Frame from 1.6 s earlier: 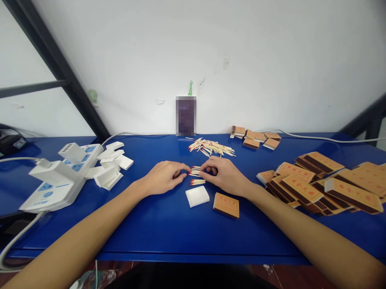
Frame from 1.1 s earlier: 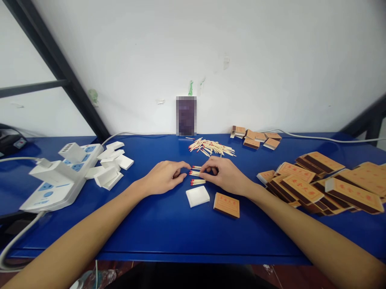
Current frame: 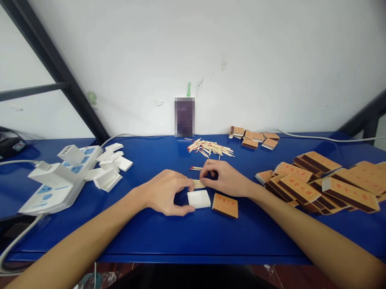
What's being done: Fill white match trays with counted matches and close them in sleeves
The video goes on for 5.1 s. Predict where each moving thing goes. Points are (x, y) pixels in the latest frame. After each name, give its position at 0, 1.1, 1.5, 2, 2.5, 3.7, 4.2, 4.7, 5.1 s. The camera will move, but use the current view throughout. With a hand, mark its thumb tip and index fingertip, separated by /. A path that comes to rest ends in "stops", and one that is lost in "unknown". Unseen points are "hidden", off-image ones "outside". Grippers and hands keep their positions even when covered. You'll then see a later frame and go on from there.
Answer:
left hand: (193, 212)/(187, 196) (188, 175)/(195, 168) (188, 172)/(193, 161) (186, 173)/(191, 164) (187, 173)/(191, 163) (184, 164)/(189, 157) unknown
right hand: (202, 178)/(201, 181) (208, 162)/(201, 157) (207, 163)/(199, 160) (205, 167)/(194, 167) (213, 161)/(205, 157) (208, 158)/(199, 153) (200, 151)/(196, 149) (195, 153)/(191, 154) (200, 148)/(199, 153)

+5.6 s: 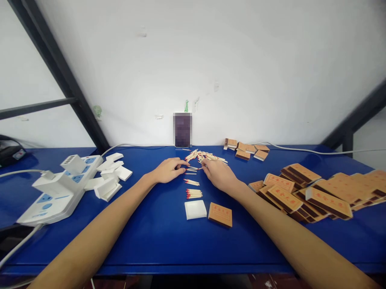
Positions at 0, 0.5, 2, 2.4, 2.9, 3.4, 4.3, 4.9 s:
left hand: (185, 169)/(190, 166) (185, 168)/(189, 170) (185, 170)/(186, 171) (186, 171)/(187, 171) (184, 171)/(187, 171) (189, 182)/(189, 176) (185, 166)/(187, 172) (188, 174)/(187, 179)
right hand: (204, 166)/(202, 168) (198, 163)/(197, 165) (194, 170)/(193, 173) (195, 172)/(194, 174) (194, 172)/(193, 174) (190, 183)/(193, 179) (203, 165)/(196, 159) (205, 167)/(199, 169)

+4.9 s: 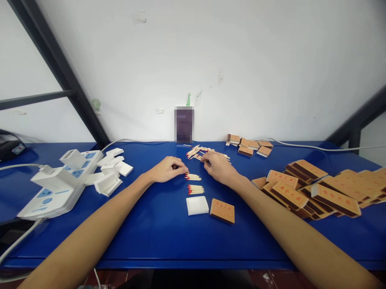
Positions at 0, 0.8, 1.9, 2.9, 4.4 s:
left hand: (189, 169)/(188, 175) (190, 167)/(187, 160) (182, 166)/(183, 167) (187, 168)/(187, 164) (188, 170)/(187, 168)
right hand: (206, 162)/(200, 164) (198, 165)/(190, 165) (204, 164)/(198, 165) (201, 164)/(197, 166) (196, 167)/(197, 171)

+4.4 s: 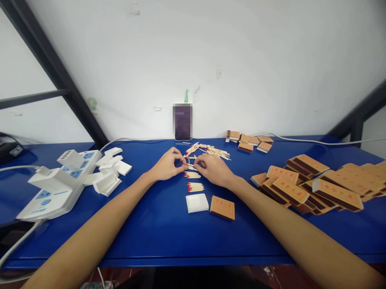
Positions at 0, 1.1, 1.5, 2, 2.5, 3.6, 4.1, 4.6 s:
left hand: (188, 168)/(186, 166) (188, 167)/(187, 165) (189, 168)/(188, 163) (188, 168)/(187, 164) (188, 168)/(188, 165) (192, 172)/(192, 175) (181, 160)/(182, 157) (185, 164)/(187, 164)
right hand: (196, 164)/(197, 168) (193, 163)/(192, 166) (194, 158)/(192, 158) (192, 162)/(190, 165) (200, 163)/(195, 163) (197, 161)/(197, 163) (194, 163)/(192, 166) (199, 160)/(197, 163)

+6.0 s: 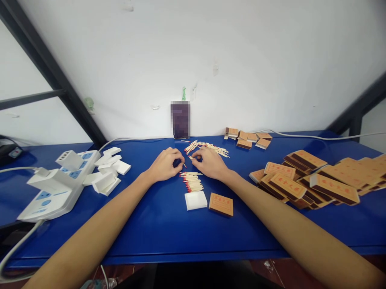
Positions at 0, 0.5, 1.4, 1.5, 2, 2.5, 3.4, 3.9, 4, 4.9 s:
left hand: (182, 164)/(184, 165) (185, 162)/(189, 161) (185, 161)/(188, 159) (187, 162)/(188, 163) (184, 161)/(190, 162) (183, 156)/(191, 157) (182, 162)/(185, 163) stops
right hand: (194, 159)/(192, 160) (196, 161)/(193, 162) (199, 157)/(197, 160) (198, 156)/(197, 160) (193, 158)/(192, 159) (198, 161)/(191, 159) (202, 161)/(200, 162) (198, 162)/(195, 163) (197, 163)/(195, 164) (203, 161)/(198, 161)

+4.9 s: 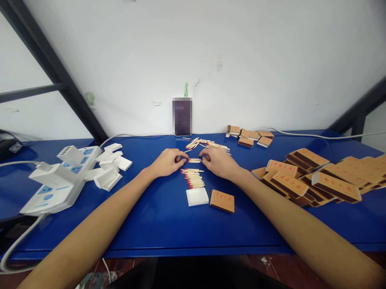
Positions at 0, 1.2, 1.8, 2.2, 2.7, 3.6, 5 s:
bunch of red-tipped matches: (194, 179) (193, 177) (193, 177) (194, 177) (194, 176) (192, 174) (195, 171)
left hand: (185, 160)/(189, 160) (177, 169)/(187, 166) (179, 171)/(189, 165) (183, 174)/(189, 164) (183, 166)/(187, 161) (185, 178)/(186, 165) (192, 210)/(192, 187)
right hand: (205, 158)/(200, 158) (202, 168)/(193, 168) (202, 169)/(193, 165) (198, 169)/(193, 167) (197, 187)/(186, 164) (194, 184)/(185, 169) (192, 175)/(186, 172)

